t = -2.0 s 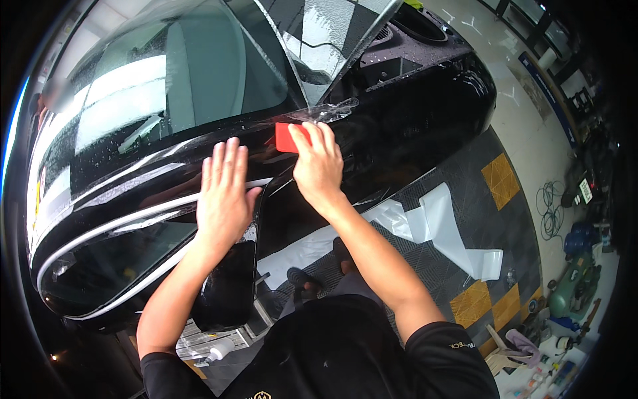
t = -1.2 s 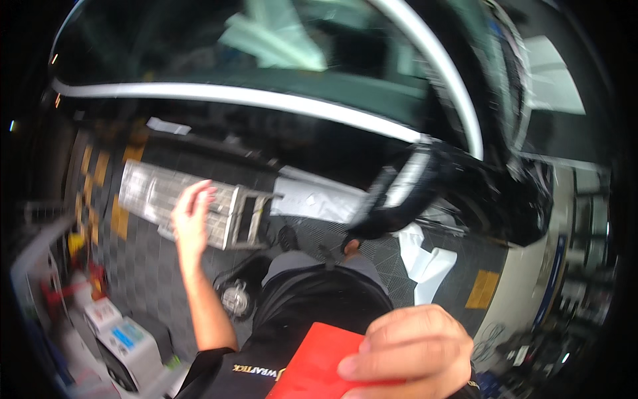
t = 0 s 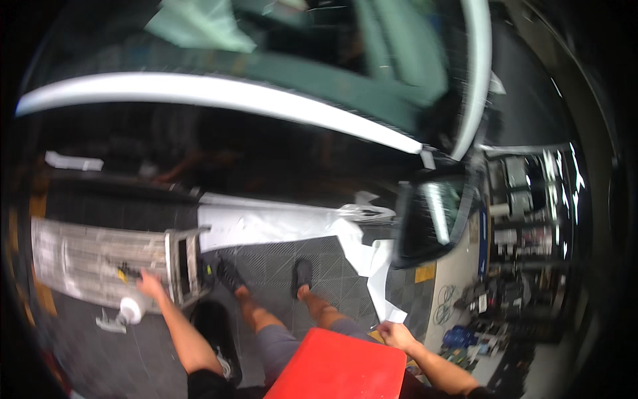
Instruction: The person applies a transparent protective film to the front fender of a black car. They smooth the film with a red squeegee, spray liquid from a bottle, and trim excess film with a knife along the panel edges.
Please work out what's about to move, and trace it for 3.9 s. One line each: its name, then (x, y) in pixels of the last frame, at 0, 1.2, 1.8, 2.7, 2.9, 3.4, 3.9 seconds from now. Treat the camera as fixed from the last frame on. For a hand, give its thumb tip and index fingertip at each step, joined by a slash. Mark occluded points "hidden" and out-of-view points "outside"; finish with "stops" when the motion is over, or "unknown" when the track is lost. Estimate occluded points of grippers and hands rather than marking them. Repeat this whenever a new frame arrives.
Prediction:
black and yellow spray wand: (130, 271) (511, 247) (486, 241) (519, 152) (520, 142) (517, 82) (490, 7)
transparent protective film: (497, 122) (497, 122) (497, 122) (473, 133) (473, 116) (465, 51) outside
left hand: (143, 268)/(148, 274) (467, 253)/(472, 242) (467, 167)/(462, 160) (463, 126)/(463, 118) (467, 104)/(469, 92) (473, 18)/(469, 5) unknown
right hand: (380, 333)/(379, 332) (511, 247)/(500, 230) (483, 250)/(480, 229) (522, 146)/(513, 155) (524, 134)/(510, 140) (523, 73)/(510, 84) (505, 2)/(488, 6)

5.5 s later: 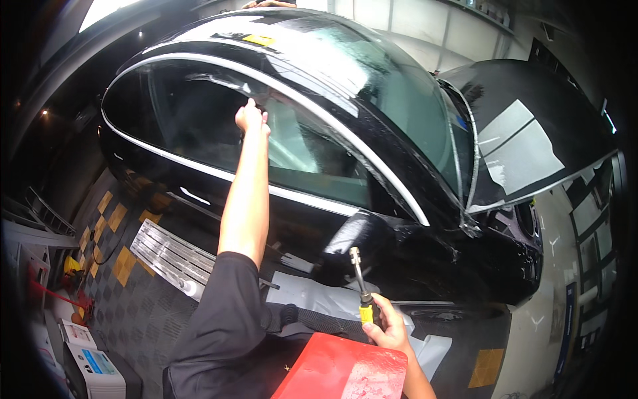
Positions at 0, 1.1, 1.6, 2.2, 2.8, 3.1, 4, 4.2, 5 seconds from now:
black and yellow spray wand: (367, 310) (263, 165) (271, 157) (285, 179) (305, 198) (297, 197) (445, 281) (456, 298) (476, 298)
transparent protective film: (319, 110) (311, 95) (312, 99) (321, 107) (356, 129) (354, 127) (405, 176) (410, 189) (400, 189)
left hand: (254, 98)/(256, 103) (263, 85)/(270, 85) (262, 89)/(272, 88) (281, 107)/(294, 105) (320, 123)/(329, 123) (298, 109)/(304, 107) (390, 182)/(405, 178) (415, 203)/(434, 200) (448, 212)/(457, 205)
right hand: (359, 325)/(366, 296) (255, 170)/(274, 158) (259, 162)/(279, 151) (275, 178)/(296, 172) (296, 198)/(318, 194) (286, 201)/(309, 195) (445, 289)/(435, 286) (460, 304)/(449, 299) (474, 307)/(467, 295)

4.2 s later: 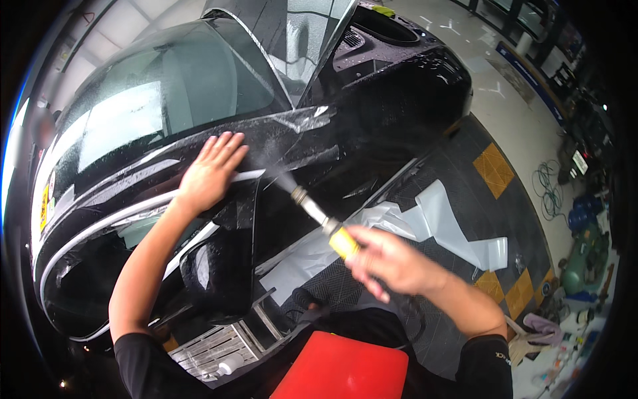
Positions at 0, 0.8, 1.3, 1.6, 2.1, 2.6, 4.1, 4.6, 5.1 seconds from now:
red squeegee: (344, 369) (344, 369) (344, 369) (344, 369) (344, 369) (344, 369) (316, 200) (305, 164) (305, 150)
black and yellow spray wand: (343, 241) (383, 198) (383, 195) (321, 269) (265, 367) (240, 343) hidden hidden hidden
transparent protective film: (224, 155) (220, 164) (207, 171) (195, 166) (195, 166) hidden (239, 170) (250, 163) (249, 163)
left hand: (229, 172)/(242, 145) (274, 131)/(278, 113) (208, 153)/(206, 136) (343, 279)/(317, 245) (267, 367)/(266, 356) (243, 337)/(241, 342) (290, 132)/(287, 115) (289, 112)/(284, 111) (291, 109)/(286, 113)
right hand: (349, 250)/(338, 245) (386, 219)/(372, 200) (386, 216)/(374, 176) (342, 279)/(304, 250) (319, 351)/(275, 350) (358, 295)/(358, 287) (329, 180)/(312, 165) (313, 153)/(293, 134) (312, 133)/(294, 121)

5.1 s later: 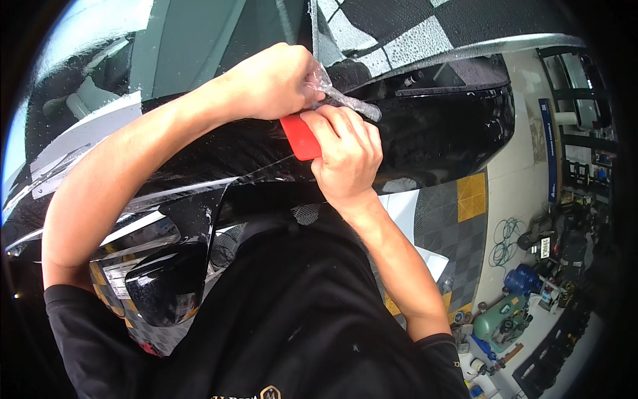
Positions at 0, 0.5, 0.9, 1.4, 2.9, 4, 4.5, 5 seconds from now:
red squeegee: (303, 136) (329, 142) (313, 139) (331, 117) (353, 126) (287, 188) (64, 191) (189, 141)
transparent protective film: (219, 145) (224, 143) (223, 142) (224, 145) (213, 144) (184, 160) (174, 151) (174, 151)
left hand: (312, 92)/(302, 93) (313, 93)/(303, 90) (315, 91)/(304, 90) (313, 96)/(310, 87) (308, 91)/(309, 82) (198, 129)/(194, 108) (37, 138)/(40, 119) (26, 202)/(24, 176)
right hand: (326, 142)/(308, 117) (339, 151)/(329, 118) (334, 151)/(319, 121) (354, 131)/(342, 104) (363, 131)/(355, 107) (308, 182)/(282, 156) (115, 188)/(128, 177) (225, 114)/(238, 120)

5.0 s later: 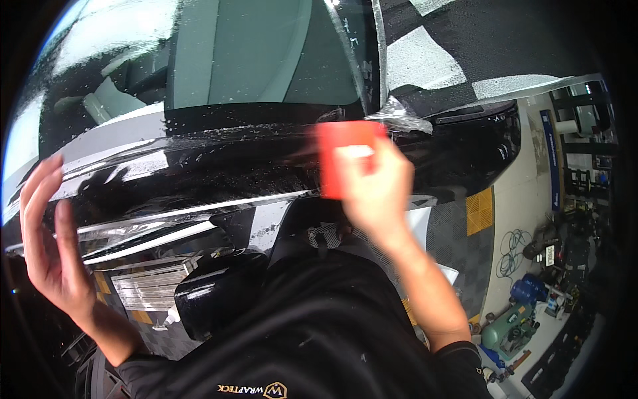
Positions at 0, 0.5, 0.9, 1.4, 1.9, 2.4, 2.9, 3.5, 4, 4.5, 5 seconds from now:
red squeegee: (348, 158) (385, 172) (403, 172) (384, 185) (388, 176) (331, 177) (310, 192) (300, 206) (287, 218) (252, 216) (216, 239)
left hand: (59, 199)/(59, 164) (22, 223)/(20, 199) (30, 227)/(25, 200) unknown
right hand: (331, 134)/(331, 140) (347, 162)/(345, 153) (372, 162)/(375, 155) (365, 179)/(372, 174) (381, 184)/(386, 183) (330, 173)/(331, 166) (316, 176)/(319, 171) (308, 179)/(308, 177) (296, 187)/(291, 186) (277, 183)/(271, 176) (233, 182)/(229, 171)

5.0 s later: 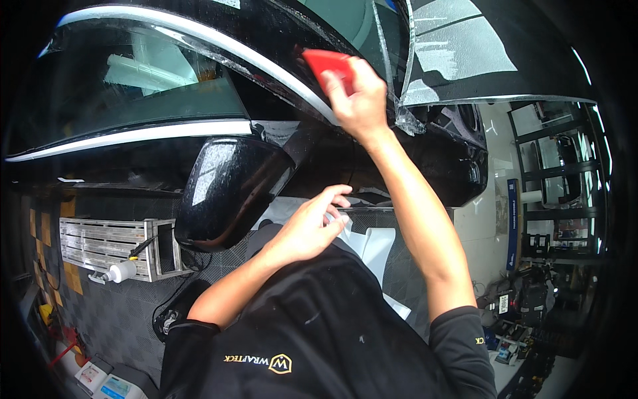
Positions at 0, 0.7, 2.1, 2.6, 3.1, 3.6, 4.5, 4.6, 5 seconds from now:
red squeegee: (329, 70) (323, 49) (220, 8) (196, 2) (256, 324) (316, 370) stops
left hand: (343, 221)/(347, 189) (332, 256)/(346, 219) (172, 66)/(173, 69) (157, 82)/(160, 77) (113, 202)/(118, 185) (347, 231)/(352, 220) (392, 214)/(391, 205) (391, 216)/(389, 207) (404, 199)/(401, 189)
right hand: (325, 70)/(328, 62) (311, 59)/(313, 48) (223, 14)/(231, 2) (201, 10)/outside (301, 281)/(271, 273) (381, 243)/(380, 252) (385, 269)/(384, 275) (386, 267)/(386, 273) (394, 256)/(394, 258)

